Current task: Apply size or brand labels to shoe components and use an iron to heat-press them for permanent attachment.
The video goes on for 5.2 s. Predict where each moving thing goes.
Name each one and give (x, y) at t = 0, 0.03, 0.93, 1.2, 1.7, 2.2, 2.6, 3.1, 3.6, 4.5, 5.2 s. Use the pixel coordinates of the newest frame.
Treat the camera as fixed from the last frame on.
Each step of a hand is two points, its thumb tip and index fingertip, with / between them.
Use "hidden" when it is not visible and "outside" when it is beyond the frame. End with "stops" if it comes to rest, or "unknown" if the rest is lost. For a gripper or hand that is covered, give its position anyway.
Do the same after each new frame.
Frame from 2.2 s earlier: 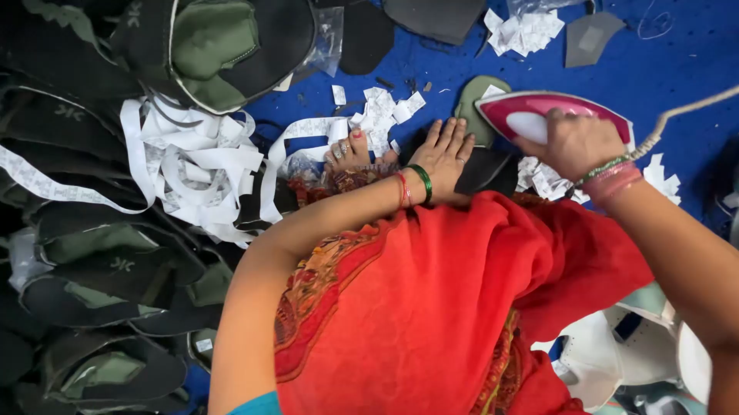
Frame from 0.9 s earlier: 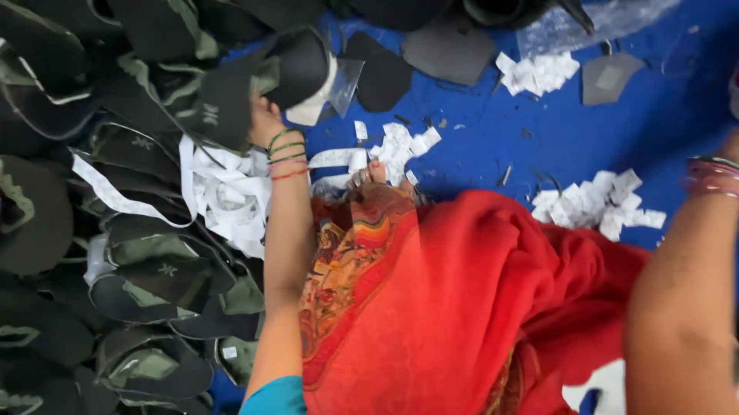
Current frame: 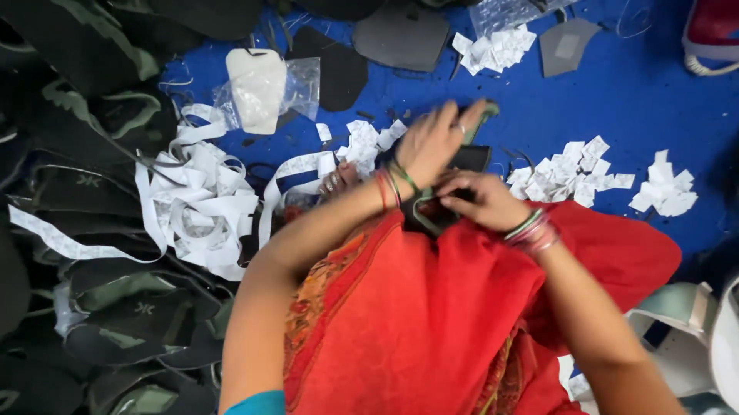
pink and white electric iron: (714, 32) (714, 32) hidden hidden hidden (602, 83) (549, 120) (538, 121) (556, 125) outside (724, 47)
black shoe upper with green tongue: (453, 167) (451, 162) (453, 172) (451, 181) (456, 173) (458, 177) (461, 177) (460, 180) (469, 178) (390, 24) hidden
left hand: (449, 131)/(468, 100) (449, 143)/(470, 109) (451, 168)/(462, 152) (459, 174)/(458, 117) (461, 175)/(465, 111) (464, 172)/(465, 111) (473, 173)/(467, 137) (491, 207)/(479, 142) (486, 213)/(476, 144) (331, 142)/(382, 97) (454, 104)/(488, 62)
right hand: (453, 199)/(446, 195) (459, 195)/(450, 193) (479, 112)/(481, 108) (472, 109)/(474, 110) (699, 60)/(709, 57) (609, 96)/(647, 69) (502, 135)/(534, 98) (498, 143)/(529, 110) (507, 150)/(529, 109) outside (624, 112)/(576, 77)

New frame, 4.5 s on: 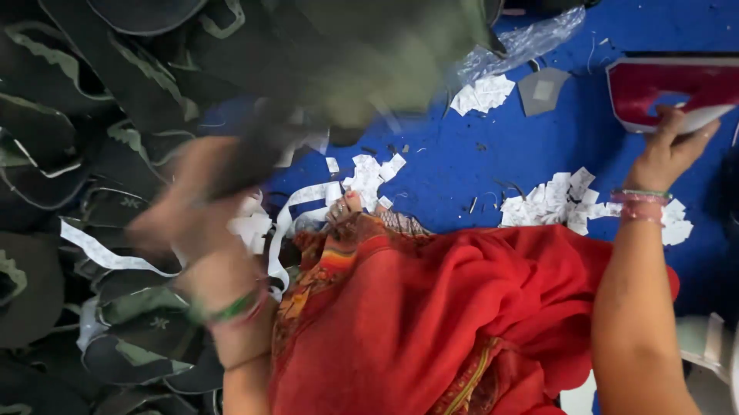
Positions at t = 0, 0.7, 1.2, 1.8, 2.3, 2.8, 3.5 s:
pink and white electric iron: (673, 92) (644, 97) (644, 97) (644, 97) (644, 97) (644, 97) (640, 115)
black shoe upper with green tongue: hidden (470, 83) (462, 183) (441, 207) (436, 184) (428, 190) (434, 198)
small white label: hidden hidden hidden hidden (468, 139) (449, 144) (449, 145)
left hand: (307, 160)/(340, 128) (409, 140)/(429, 109) (460, 210)/(439, 190) (449, 192)/(437, 179) (452, 200)/(449, 179) (458, 202)/(441, 148) (457, 196)/(441, 145)
right hand: (681, 109)/(716, 99) (551, 145)/(514, 122) (537, 138)/(481, 145) (490, 98)/(502, 93) (477, 128)/(472, 121) (451, 134)/(447, 127) (664, 112)/(663, 100)

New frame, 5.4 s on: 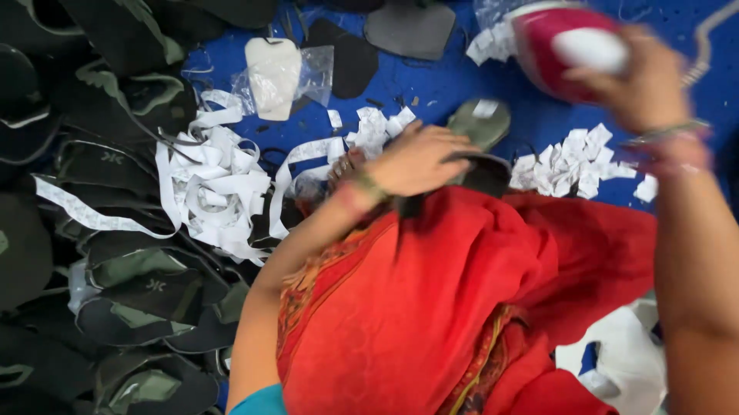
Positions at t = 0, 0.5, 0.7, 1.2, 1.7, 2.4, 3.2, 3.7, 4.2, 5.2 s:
pink and white electric iron: (572, 51) (727, 65) (724, 64) (716, 61) (716, 61) (716, 61) (698, 85) (538, 119) (520, 116) (724, 51)
black shoe upper with green tongue: hidden outside outside (457, 182) (465, 182) (458, 176) (459, 180) (455, 183) (454, 180) (484, 187)
left hand: (457, 169)/(469, 150) outside outside (456, 123)/(444, 101) (488, 144)/(495, 130) (483, 163)/(486, 118) (476, 164)/(482, 114) (480, 164)/(478, 120) (492, 212)/(483, 157) (490, 171)/(478, 148)
right hand: (582, 77)/(617, 54) (718, 90)/(729, 85) unknown

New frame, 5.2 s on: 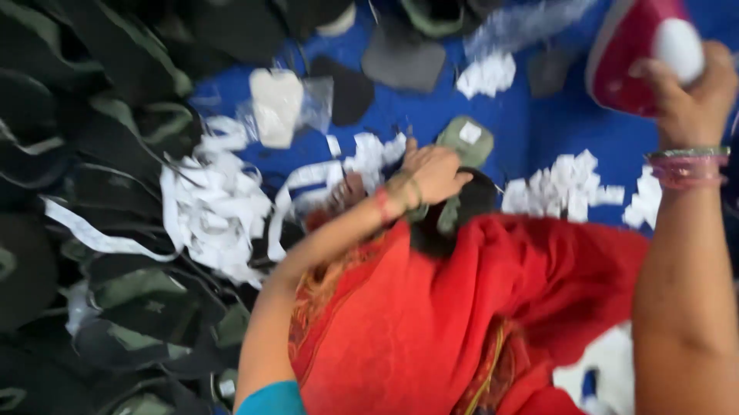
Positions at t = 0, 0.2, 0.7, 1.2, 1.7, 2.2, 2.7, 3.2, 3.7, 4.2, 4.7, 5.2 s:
pink and white electric iron: (647, 55) (718, 51) (735, 72) (673, 50) stops
black shoe upper with green tongue: (460, 194) (429, 30) hidden hidden hidden hidden hidden hidden hidden hidden hidden hidden
black shoe upper with green tongue: hidden hidden outside (401, 66) (460, 142) (448, 170) (450, 152) (450, 157) (445, 153) (442, 150) (436, 157) (432, 156)
black shoe upper with green tongue: hidden hidden outside (540, 28) (525, 40) (515, 48) (515, 48) (515, 48) (515, 48) (515, 48) (515, 48) hidden
small white label: hidden hidden hidden hidden hidden hidden hidden hidden hidden (526, 124) (485, 118) (482, 114)
left hand: (465, 178)/(452, 157) (310, 166)/(309, 155) outside (329, 76)/(350, 31) (463, 152)/(448, 128) (469, 144)/(451, 117) (480, 183)/(479, 146) (472, 182)/(478, 146) (475, 178)/(478, 146) (470, 175)/(471, 143) (475, 155)/(477, 119) (466, 155)/(471, 116)
right hand: (630, 67)/(661, 56) (738, 61)/(731, 53) (698, 109)/outside (434, 221)/(428, 211) (519, 112)/(470, 114) (602, 188)/(610, 187) (600, 181)/(607, 172) (672, 195)/(683, 192) (679, 188)/(696, 189) (537, 128)/(538, 123) (489, 121)/(495, 121) (549, 32)/(552, 33)

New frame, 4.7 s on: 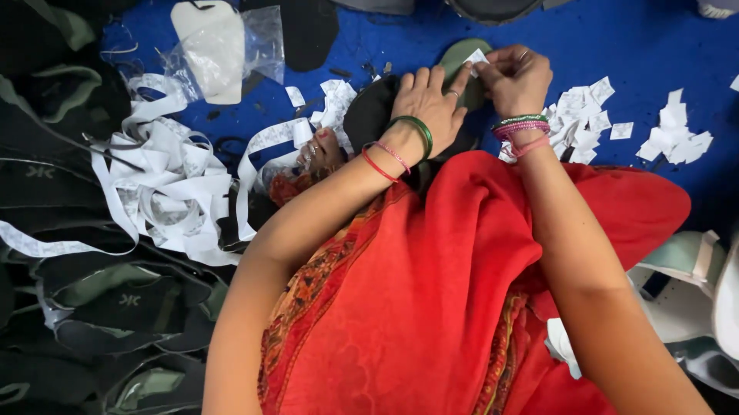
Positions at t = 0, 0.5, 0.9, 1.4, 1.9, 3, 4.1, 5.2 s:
pink and white electric iron: outside outside outside outside (545, 43) outside outside outside
black shoe upper with green tongue: (494, 9) hidden hidden hidden hidden hidden hidden (466, 124)
small white label: (476, 60) (471, 57) (470, 56) (475, 51) hidden (475, 44) hidden hidden
left hand: (463, 111)/(465, 63) (453, 109)/(458, 58) (451, 109)/(458, 55) (448, 108)/(459, 49) (463, 135)/(457, 92) (453, 136)/(451, 97) unknown
right hand: (480, 62)/(488, 61) outside outside outside (483, 59)/(527, 10) (588, 4)/outside (706, 66)/(724, 63) (518, 62)/(521, 47)

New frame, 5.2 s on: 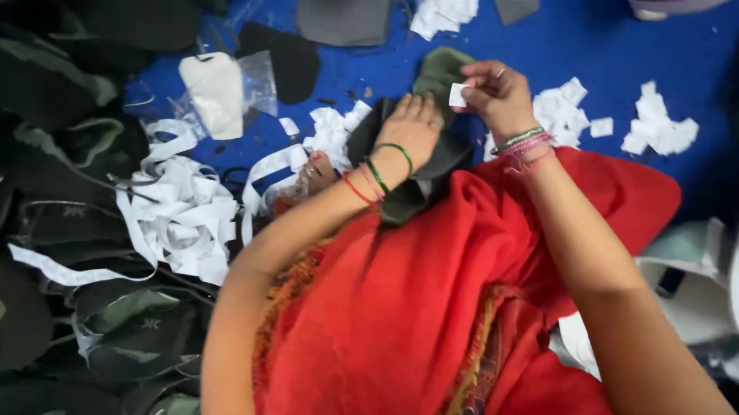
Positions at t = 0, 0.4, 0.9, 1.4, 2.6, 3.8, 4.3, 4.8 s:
pink and white electric iron: (676, 7) (676, 7) (676, 7) outside (491, 74) hidden outside outside
black shoe upper with green tongue: (418, 150) (409, 148) (417, 137) (417, 143) (405, 140) outside hidden hidden
small white label: (458, 95) (450, 73) (454, 74) (457, 73) hidden hidden hidden hidden
left hand: (432, 129)/(434, 106) (426, 133)/(427, 117) (435, 112)/(440, 72) (436, 114)/(447, 70) (454, 169)/(449, 109) outside outside unknown
right hand: (469, 92)/(468, 79) (457, 74)/(459, 72) (467, 80)/(472, 80) outside (475, 103)/(489, 58) unknown

